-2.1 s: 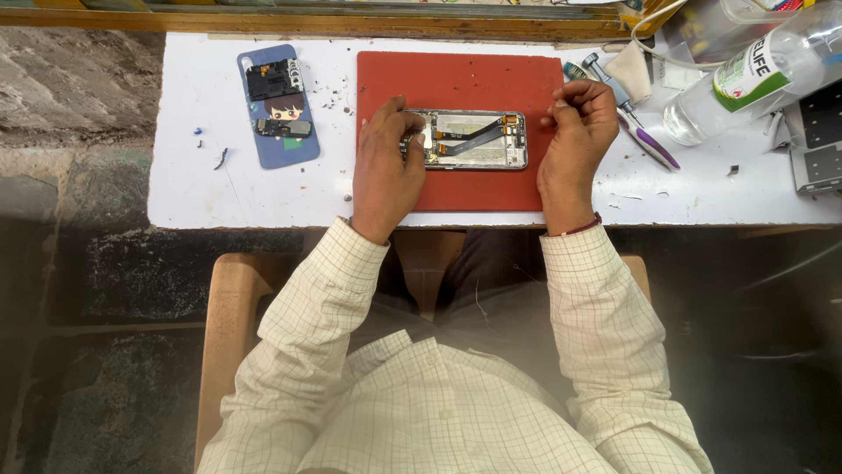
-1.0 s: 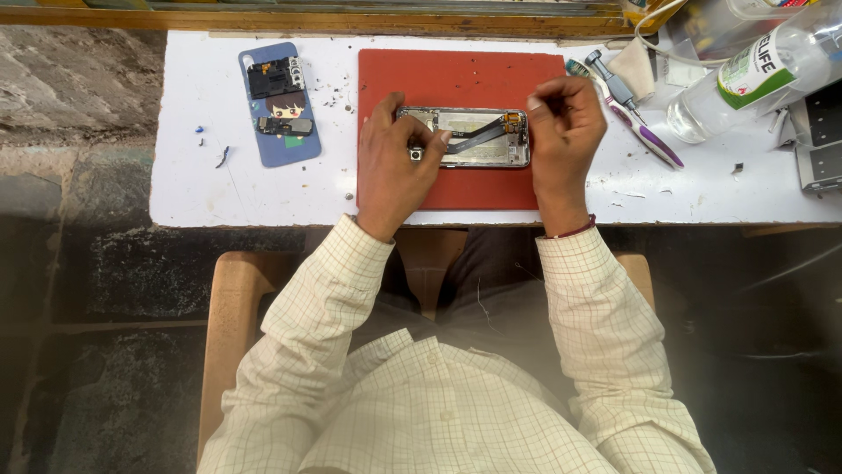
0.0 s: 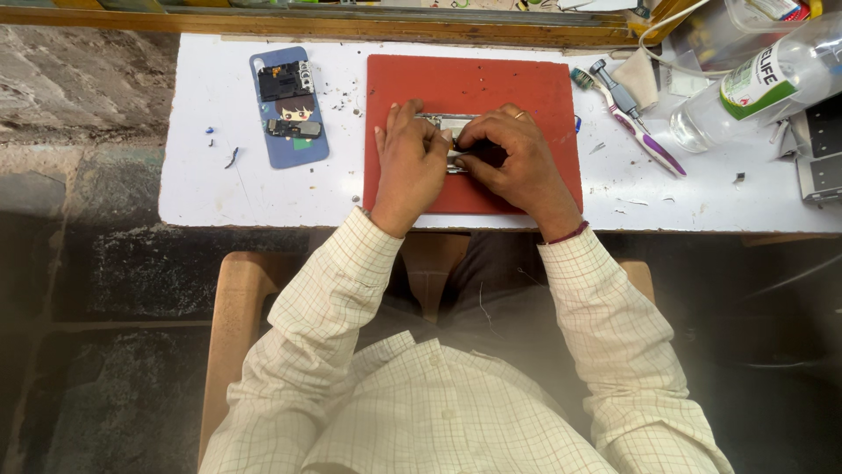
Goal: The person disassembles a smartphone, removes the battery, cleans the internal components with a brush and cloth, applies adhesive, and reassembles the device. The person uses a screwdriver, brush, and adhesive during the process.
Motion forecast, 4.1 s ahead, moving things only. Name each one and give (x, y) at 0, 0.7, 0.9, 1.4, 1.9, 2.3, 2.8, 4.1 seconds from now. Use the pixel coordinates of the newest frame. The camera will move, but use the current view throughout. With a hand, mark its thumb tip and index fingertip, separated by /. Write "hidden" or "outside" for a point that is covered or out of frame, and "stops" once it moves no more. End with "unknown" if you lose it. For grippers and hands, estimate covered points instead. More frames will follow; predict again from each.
left hand: (445, 134)/(440, 153) (422, 169)/(404, 148) (424, 169)/(409, 136) (427, 167)/(425, 148) (419, 176)/(429, 146) stops
right hand: (460, 159)/(467, 145) (455, 167)/(457, 154) (460, 163)/(455, 155) (460, 159)/(452, 154) (457, 161)/(449, 153) (460, 160)/(452, 153) stops

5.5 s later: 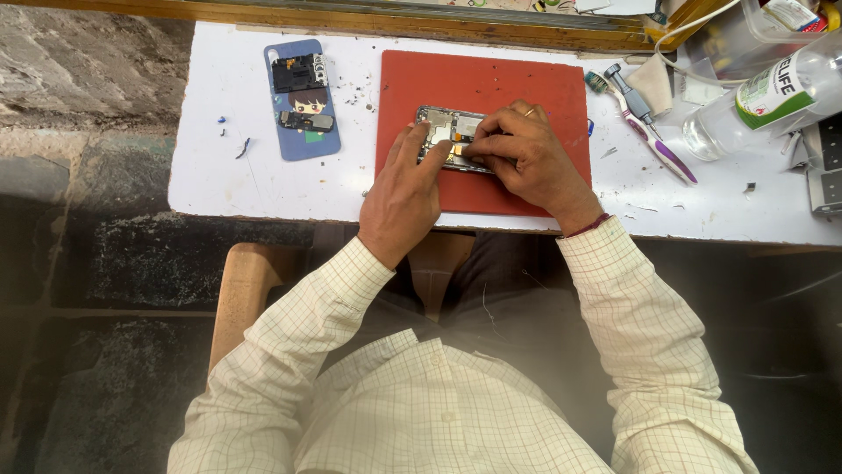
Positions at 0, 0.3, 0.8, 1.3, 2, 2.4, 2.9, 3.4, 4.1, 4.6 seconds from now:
right hand: (477, 159)/(470, 156) (474, 161)/(470, 156) (472, 163)/(470, 155) (472, 160)/(469, 153) (475, 160)/(471, 151) (473, 154)/(472, 144) (467, 148)/(467, 130) (471, 138)/(470, 132) stops

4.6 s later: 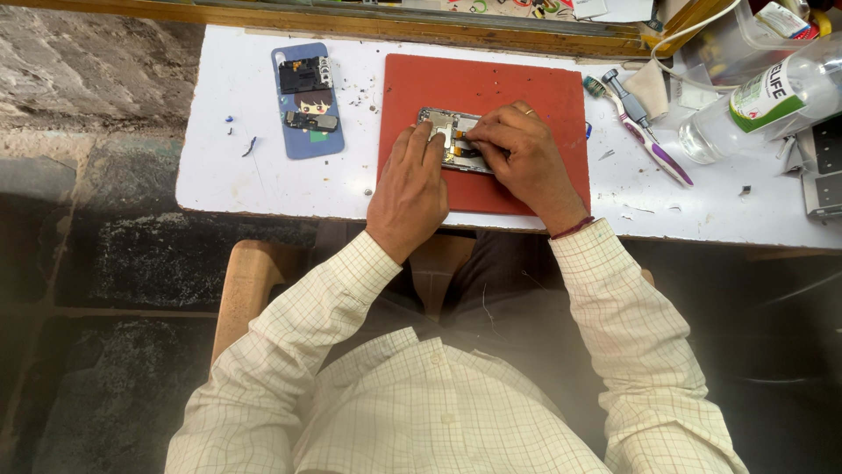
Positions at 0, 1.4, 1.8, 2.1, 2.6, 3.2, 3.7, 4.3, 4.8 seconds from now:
left hand: (431, 172)/(434, 136) (439, 178)/(447, 135) (441, 177)/(447, 135) (444, 172)/(450, 132) (436, 162)/(424, 110) (445, 169)/(436, 115) (446, 172)/(452, 131) (450, 171)/(449, 131) (443, 162)/(420, 96)
right hand: (477, 141)/(471, 136) (475, 145)/(471, 134) (473, 142)/(472, 137) (472, 143)/(468, 129) (473, 139)/(468, 114) (478, 143)/(473, 137) (477, 142)/(472, 136) (473, 142)/(472, 136) (468, 151)/(476, 117)

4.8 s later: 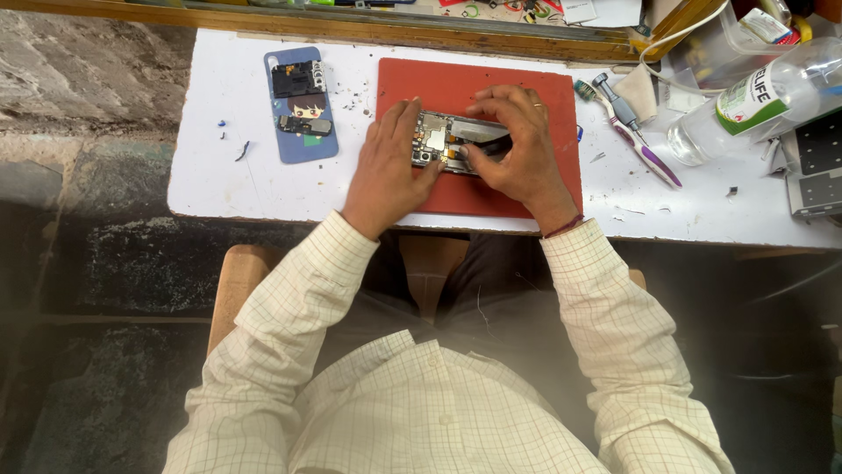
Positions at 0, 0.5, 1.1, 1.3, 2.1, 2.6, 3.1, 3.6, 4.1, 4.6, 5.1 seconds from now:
opened smartphone chassis: (467, 145) (485, 114) (524, 87) (526, 94) (525, 96) (525, 97) (521, 101) (519, 100) stops
left hand: (440, 163)/(417, 97) (456, 134)/(442, 53) (523, 88)/(523, 50) (521, 83)/(524, 59) (526, 87)/(524, 65) (526, 87)/(524, 62) (522, 91)/(521, 65) (520, 82)/(519, 65) (519, 84)/(515, 67) stops
right hand: (464, 151)/(473, 118) (479, 134)/(494, 93) (542, 85)/(555, 74) (550, 79)/(561, 80) (543, 72)/(561, 82) (540, 73)/(558, 84) (537, 76)/(565, 96) (550, 79)/(574, 71) (530, 101)/(561, 89) (537, 80)/(572, 72) (530, 78)/(551, 64)

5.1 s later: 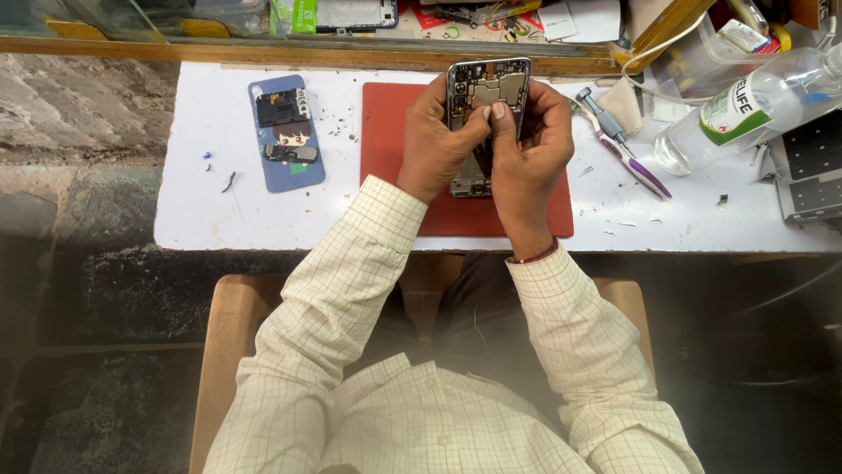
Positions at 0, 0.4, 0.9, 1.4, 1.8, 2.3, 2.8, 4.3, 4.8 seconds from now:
opened smartphone chassis: (484, 126) (476, 128) (464, 118) (458, 163) (442, 179) (445, 174) (442, 145) (459, 160) (459, 160)
black motherboard cover plate: (282, 108) (282, 108) (282, 108) (282, 108) (282, 108) (278, 110) (277, 106) (450, 198) (451, 195)
left hand: (486, 111)/(482, 95) (490, 109)/(480, 84) (471, 97)/(462, 82) (439, 118)/(413, 94) (310, 135)/(294, 113) (287, 128)/(269, 98) (287, 127)/(264, 92) (447, 183)/(438, 173) (450, 217)/(440, 169)
right hand: (498, 105)/(519, 90) (511, 116)/(508, 96) (450, 170)/(514, 100) (480, 201)/(511, 109) (478, 208)/(495, 113) (477, 197)/(483, 109) (477, 162)/(477, 90) (581, 151)/(584, 142) (636, 117)/(646, 106)

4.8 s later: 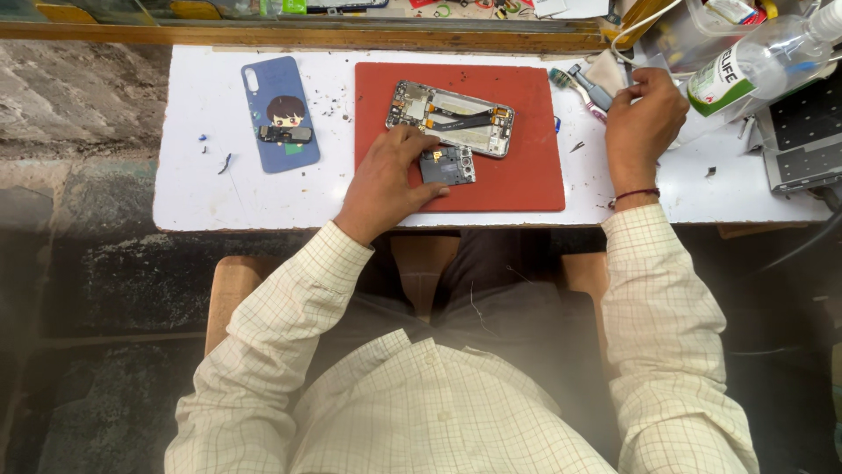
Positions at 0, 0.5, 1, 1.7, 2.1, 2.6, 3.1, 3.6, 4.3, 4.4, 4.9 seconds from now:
black motherboard cover plate: (446, 165) (435, 157) (420, 122) (403, 151) (392, 139) (399, 143) (395, 142) (402, 140) (441, 143) (445, 138) (438, 129)
purple and white toothbrush: (595, 109) (589, 117) (605, 93) (424, 162) (413, 165) (438, 153) (425, 199) (407, 196) (505, 125) (496, 112) (434, 173)
left hand: (444, 193)/(434, 144) (429, 134)/(414, 143) (413, 110)/(420, 97) (361, 98)/(430, 73) (354, 99)/(391, 66) (358, 93)/(418, 60) (360, 95)/(403, 68) (345, 104)/(420, 92) (389, 104)/(439, 97) (429, 122)/(478, 117) (371, 100)/(468, 103)
right hand: (623, 91)/(633, 80) (597, 131)/(608, 111) (620, 125)/(627, 115) (448, 200)/(442, 177) (430, 199)/(426, 180) (469, 201)/(459, 174) (449, 248)/(442, 220) (436, 232)/(434, 208) (457, 151)/(459, 151) (462, 142)/(460, 142) (447, 203)/(454, 166)

